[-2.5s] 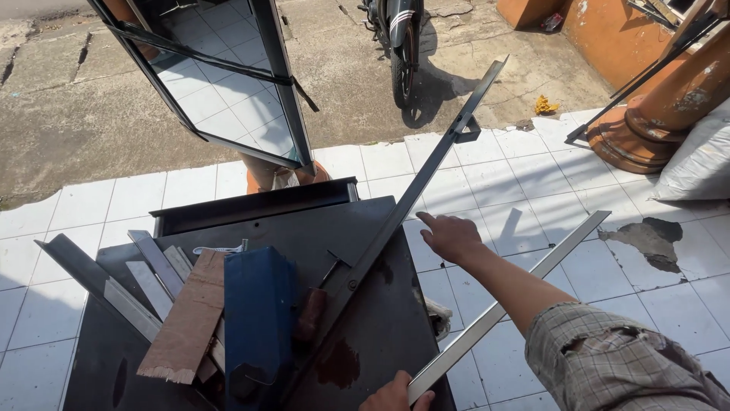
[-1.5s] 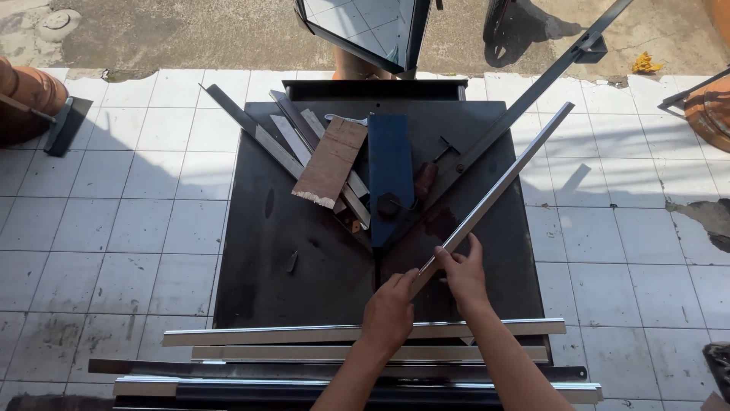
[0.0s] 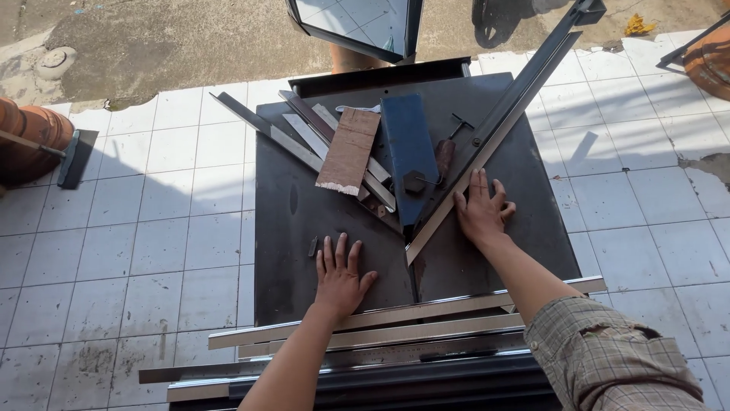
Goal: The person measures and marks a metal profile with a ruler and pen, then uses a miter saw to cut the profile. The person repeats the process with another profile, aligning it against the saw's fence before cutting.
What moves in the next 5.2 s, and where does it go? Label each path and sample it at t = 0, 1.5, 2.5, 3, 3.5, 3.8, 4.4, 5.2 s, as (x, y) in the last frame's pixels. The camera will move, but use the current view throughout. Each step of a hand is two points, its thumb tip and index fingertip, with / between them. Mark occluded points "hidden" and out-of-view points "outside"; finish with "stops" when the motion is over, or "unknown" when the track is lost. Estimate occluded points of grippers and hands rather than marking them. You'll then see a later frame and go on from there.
right hand: (458, 191)/(474, 172) (434, 222)/(446, 199) (431, 210)/(442, 189) (433, 237)/(430, 217) (439, 237)/(439, 234) (439, 220)/(430, 208) (438, 216)/(448, 194) (431, 221)/(450, 192)

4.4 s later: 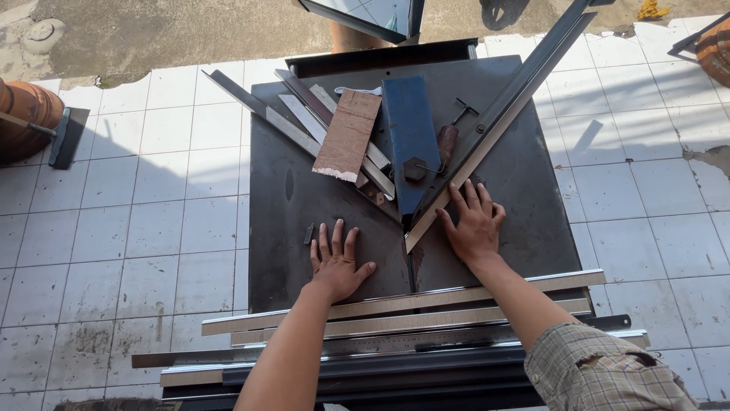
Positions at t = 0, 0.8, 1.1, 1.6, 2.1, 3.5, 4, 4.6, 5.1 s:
silver and beige metal profile strip: (502, 130) (502, 129) (502, 128) (499, 114) (499, 111) (499, 132) (501, 127) (500, 129) (495, 110)
left hand: (374, 263)/(356, 229) (374, 265)/(356, 230) (373, 265)/(356, 229) (373, 246)/(355, 213) (373, 243)/(355, 209) (374, 262)/(355, 227) (374, 262)/(355, 227) (374, 264)/(355, 228) (373, 240)/(353, 206)
right hand: (441, 207)/(451, 185) (433, 213)/(454, 183) (432, 212)/(452, 182) (432, 194)/(448, 167) (431, 191)/(448, 164) (445, 209)/(452, 192) (437, 204)/(449, 182) (434, 208)/(449, 184) (430, 185)/(445, 164)

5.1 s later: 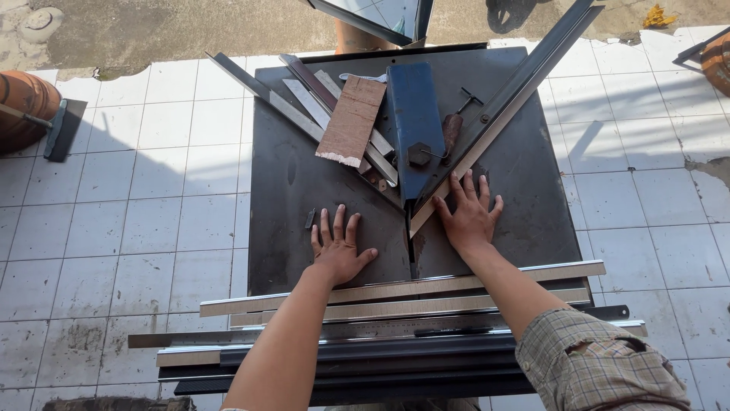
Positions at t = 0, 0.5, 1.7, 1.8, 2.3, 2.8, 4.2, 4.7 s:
silver and beige metal profile strip: (506, 121) (508, 127) (520, 152) (517, 151) (515, 137) stops
right hand: (437, 196)/(452, 174) (438, 202)/(453, 179) (448, 245)/(447, 235) (445, 235)/(437, 229) (448, 208)/(461, 186) (444, 215)/(456, 194) stops

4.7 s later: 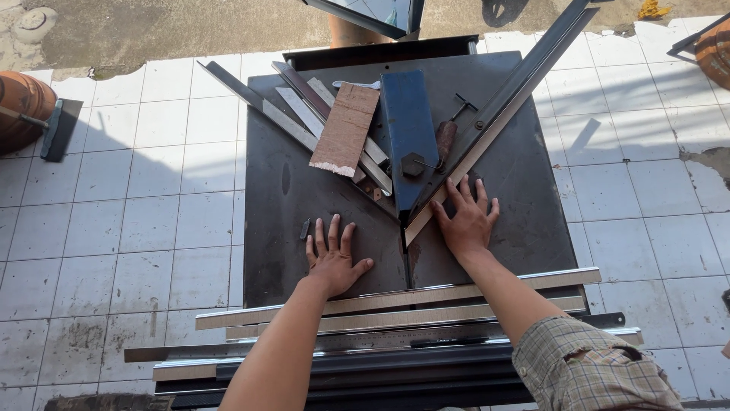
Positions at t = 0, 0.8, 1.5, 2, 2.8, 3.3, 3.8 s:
silver and beige metal profile strip: (503, 126) (501, 126) (501, 131) (498, 107) (500, 128) (501, 129) (495, 99)
left hand: (372, 261)/(353, 224) (371, 259)/(354, 224) (372, 263)/(352, 228) (371, 236)/(351, 202) unknown
right hand: (434, 201)/(448, 180) (434, 202)/(448, 180) (435, 205)/(449, 184) (432, 180)/(446, 159) (435, 203)/(449, 181) (435, 204)/(449, 183) (429, 170)/(443, 152)

